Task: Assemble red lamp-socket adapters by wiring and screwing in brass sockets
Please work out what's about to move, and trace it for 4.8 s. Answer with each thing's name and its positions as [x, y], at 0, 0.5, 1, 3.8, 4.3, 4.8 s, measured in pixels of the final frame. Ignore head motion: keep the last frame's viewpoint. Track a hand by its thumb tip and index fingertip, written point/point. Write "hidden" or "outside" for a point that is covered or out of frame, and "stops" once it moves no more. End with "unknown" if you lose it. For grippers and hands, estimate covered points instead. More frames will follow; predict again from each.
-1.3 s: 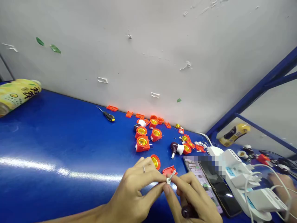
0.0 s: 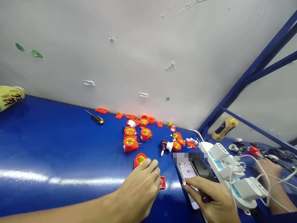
red plastic adapter housing half: [162, 182] [146, 205] [144, 207] [145, 204] stops
white plug pin with short wire: [183, 180] [160, 206] [152, 203] [152, 197] stops
white switch with wire and pin: hidden hidden hidden [190, 130] [173, 154] [137, 185]
dark purple-handled screwdriver: [205, 197] [187, 207] [169, 217] hidden hidden [161, 181]
left hand: [161, 187]/[157, 179] [145, 215]/[149, 202] [145, 219]/[147, 204] [140, 191]/[142, 192] [134, 184]/[141, 175] [137, 188]/[140, 179]
right hand: [185, 186]/[184, 184] [167, 208]/[164, 214] [158, 207]/[156, 209] [186, 128]/[189, 126] [170, 151]/[173, 155] [137, 182]/[144, 186]

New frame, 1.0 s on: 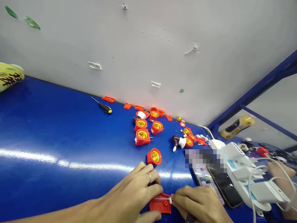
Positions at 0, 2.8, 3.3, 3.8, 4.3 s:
white switch with wire and pin: hidden [202, 125] [201, 153] [162, 186] [157, 176]
dark purple-handled screwdriver: [190, 218] hidden hidden [188, 183] [187, 198]
left hand: [162, 216]/[163, 201] [158, 188]/[160, 189] [156, 183]/[164, 174] [165, 192]/[168, 181] [162, 181]/[164, 169]
right hand: [179, 207]/[173, 207] [199, 124]/[202, 122] [201, 150]/[197, 153] [160, 182]/[165, 185] [162, 183]/[159, 179]

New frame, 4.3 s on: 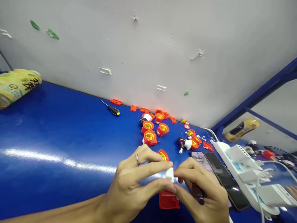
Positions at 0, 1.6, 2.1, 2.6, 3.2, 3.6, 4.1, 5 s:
white switch with wire and pin: [170, 175] [173, 190] [167, 191] [165, 197] [167, 193] [167, 192] [165, 195] [166, 204]
dark purple-handled screwdriver: [198, 195] hidden hidden hidden outside outside outside [189, 213]
left hand: [175, 179]/[177, 167] [170, 192]/[174, 189] [162, 187]/[172, 191] [166, 195]/[167, 196] [169, 191]/[170, 195] [169, 191]/[170, 195] [164, 196]/[166, 198] [166, 200]/[163, 204]

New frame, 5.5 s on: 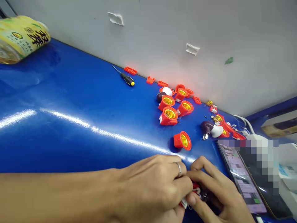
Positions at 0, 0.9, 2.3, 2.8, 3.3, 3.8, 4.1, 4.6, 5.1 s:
red plastic adapter housing half: [195, 188] [199, 179] [199, 185] [204, 185] [199, 174] [200, 180] [201, 180] [203, 175] [189, 173]
white plug pin with short wire: hidden hidden hidden hidden hidden hidden hidden [229, 186] [207, 177]
white switch with wire and pin: [185, 203] [190, 180] [193, 184] [194, 171] [192, 173] [188, 174] [188, 173] [189, 166] [179, 164]
dark purple-handled screwdriver: [205, 196] [214, 187] [212, 189] [233, 195] [210, 208] [215, 217] [213, 217] [232, 205] outside
left hand: [183, 188]/[182, 199] [194, 192]/[187, 181] [193, 187]/[192, 193] [207, 178]/[193, 183] [198, 175]/[189, 184] [193, 174]/[188, 182] [194, 176]/[188, 186] [198, 169]/[188, 181] [179, 161]/[173, 171]
right hand: [186, 189]/[184, 185] [194, 178]/[196, 180] [202, 182]/[195, 178] [210, 182]/[208, 174] [216, 186]/[202, 179] [210, 177]/[202, 185] [210, 177]/[206, 183] [209, 172]/[211, 172] outside/[283, 193]

